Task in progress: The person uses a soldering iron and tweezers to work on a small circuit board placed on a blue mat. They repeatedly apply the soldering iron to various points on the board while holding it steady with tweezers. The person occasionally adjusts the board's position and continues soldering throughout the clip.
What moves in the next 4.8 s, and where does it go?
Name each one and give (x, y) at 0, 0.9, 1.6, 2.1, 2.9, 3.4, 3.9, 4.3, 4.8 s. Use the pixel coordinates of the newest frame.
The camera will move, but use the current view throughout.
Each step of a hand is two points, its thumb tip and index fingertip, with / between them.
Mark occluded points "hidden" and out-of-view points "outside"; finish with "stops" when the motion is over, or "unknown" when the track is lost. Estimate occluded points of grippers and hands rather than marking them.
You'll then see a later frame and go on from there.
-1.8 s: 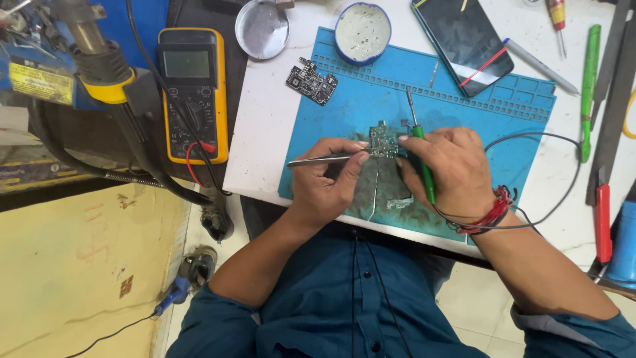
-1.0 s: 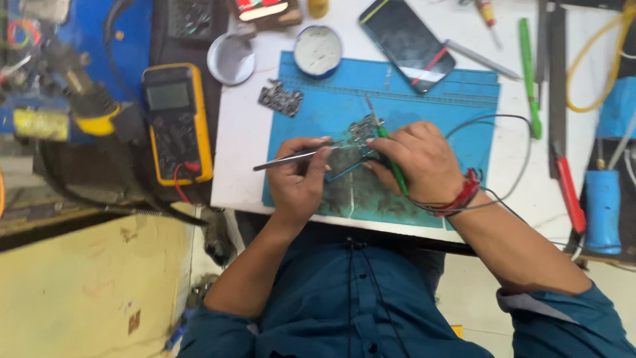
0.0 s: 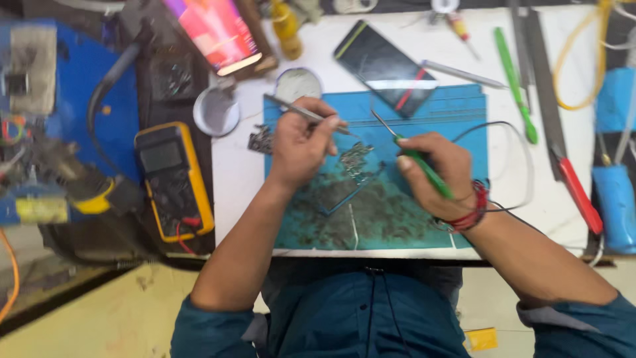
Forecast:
metal tweezers: (310, 115) (321, 107) stops
green soldering iron: (412, 156) (427, 161) (428, 161) (426, 161) stops
right hand: (404, 159)/(405, 142) (408, 161)/(413, 156) (408, 159)/(415, 157) (406, 160)/(412, 156) stops

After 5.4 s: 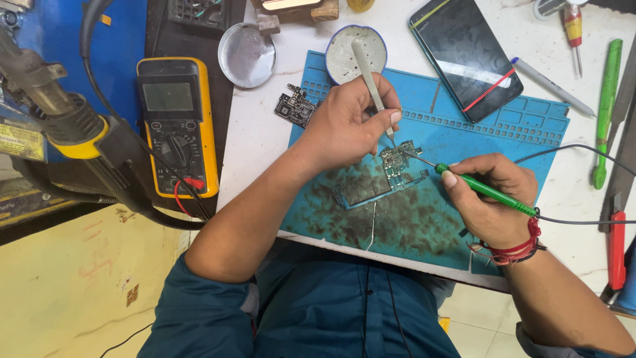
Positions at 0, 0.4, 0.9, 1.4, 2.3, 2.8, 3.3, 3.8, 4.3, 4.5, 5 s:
metal tweezers: (374, 92) (374, 93) (370, 90) (358, 82) (376, 94) (375, 95) (375, 95) (374, 94) stops
green soldering iron: (469, 181) (468, 181) (455, 166) (441, 162) (475, 182) (468, 186) (466, 190) (472, 175) (452, 151) (461, 142) (474, 120)
green phone circuit board: (396, 164) (396, 164) (396, 164) (400, 165) (398, 165) (398, 165) (398, 165) (398, 165) (405, 150) (402, 142) (399, 146)
left hand: (398, 114)/(393, 112) (398, 115)/(392, 113) (394, 111)/(389, 107) (386, 96)/(378, 94) (403, 119)/(392, 116) (400, 119)/(392, 117) (400, 120)/(391, 118) (400, 118)/(390, 117) (397, 118)/(388, 114) (393, 121)/(385, 115) (395, 123)/(385, 116)
right hand: (449, 176)/(455, 171) (449, 176)/(455, 171) (434, 179)/(438, 148) (406, 190)/(426, 150) (456, 172)/(465, 171) (447, 176)/(455, 175) (444, 178)/(454, 178) (440, 181)/(453, 163) (424, 178)/(436, 144) (434, 163)/(447, 135) (434, 143)/(458, 114)

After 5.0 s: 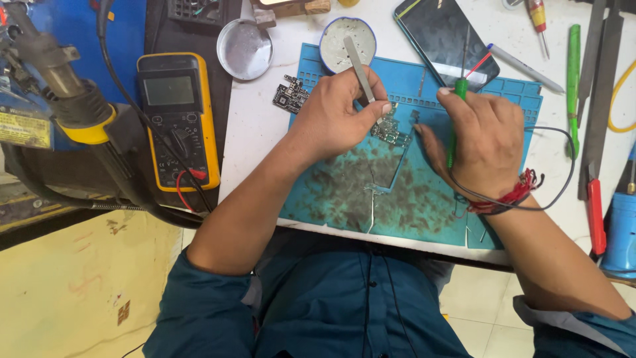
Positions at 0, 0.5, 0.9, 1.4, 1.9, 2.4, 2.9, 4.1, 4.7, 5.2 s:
green soldering iron: (459, 101) (460, 130) (450, 168) (431, 122) (436, 107) (455, 131) (441, 178) (437, 176) stops
left hand: (387, 107)/(377, 102) (377, 98)/(370, 96) (379, 104)/(370, 101) (377, 107)/(370, 103) (382, 106)/(371, 102) stops
right hand: (424, 127)/(445, 96) (449, 136)/(463, 118) (431, 158)/(436, 155) (412, 150)/(415, 120) (419, 128)/(422, 106) (444, 139)/(458, 115) (423, 165)/(435, 166) (422, 166)/(431, 164) stops

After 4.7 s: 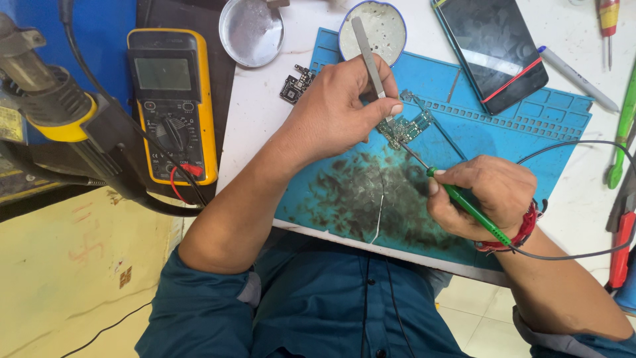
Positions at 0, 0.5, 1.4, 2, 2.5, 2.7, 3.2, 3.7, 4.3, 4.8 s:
green soldering iron: (453, 192) (451, 194) (451, 194) (457, 193) (468, 188) stops

